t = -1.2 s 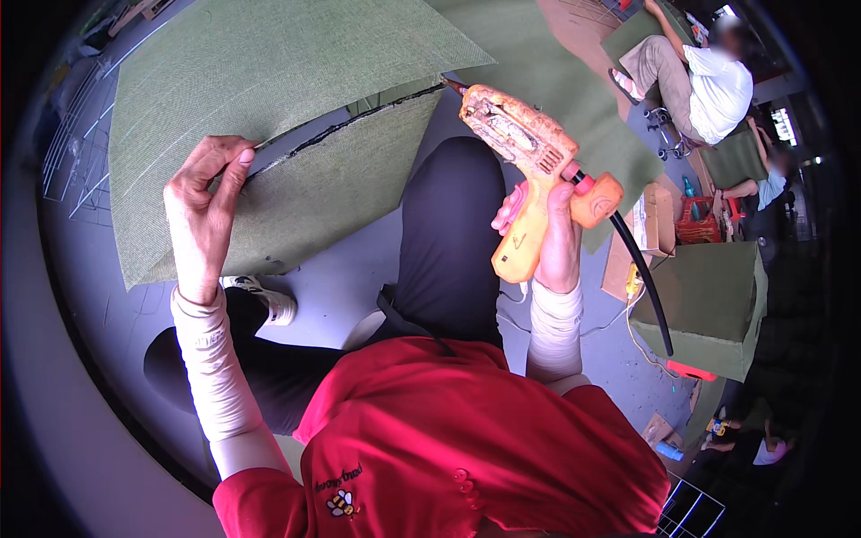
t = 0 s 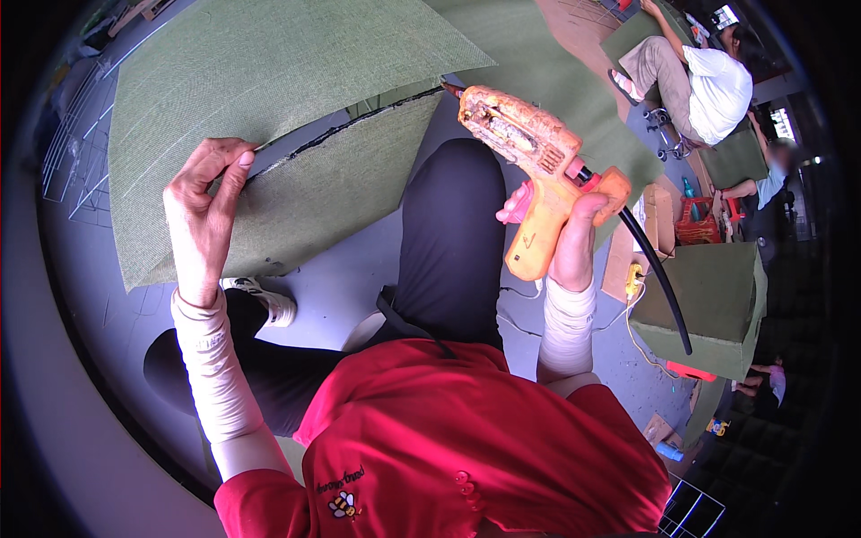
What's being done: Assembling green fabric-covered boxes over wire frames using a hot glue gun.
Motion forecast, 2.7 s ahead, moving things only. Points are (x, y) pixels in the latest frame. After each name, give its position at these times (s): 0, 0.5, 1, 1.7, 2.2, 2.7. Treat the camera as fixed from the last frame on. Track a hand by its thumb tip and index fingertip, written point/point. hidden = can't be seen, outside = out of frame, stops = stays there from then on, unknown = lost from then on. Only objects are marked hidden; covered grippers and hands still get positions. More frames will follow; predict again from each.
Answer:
orange hot glue gun: (541, 164) (544, 164) (537, 167) (503, 180) (494, 179) (493, 182)
right hand: (610, 201)/(532, 168) (593, 197)/(530, 175) (588, 200)/(529, 171) (557, 215)/(494, 188) (570, 213)/(484, 185) (567, 212)/(482, 187)

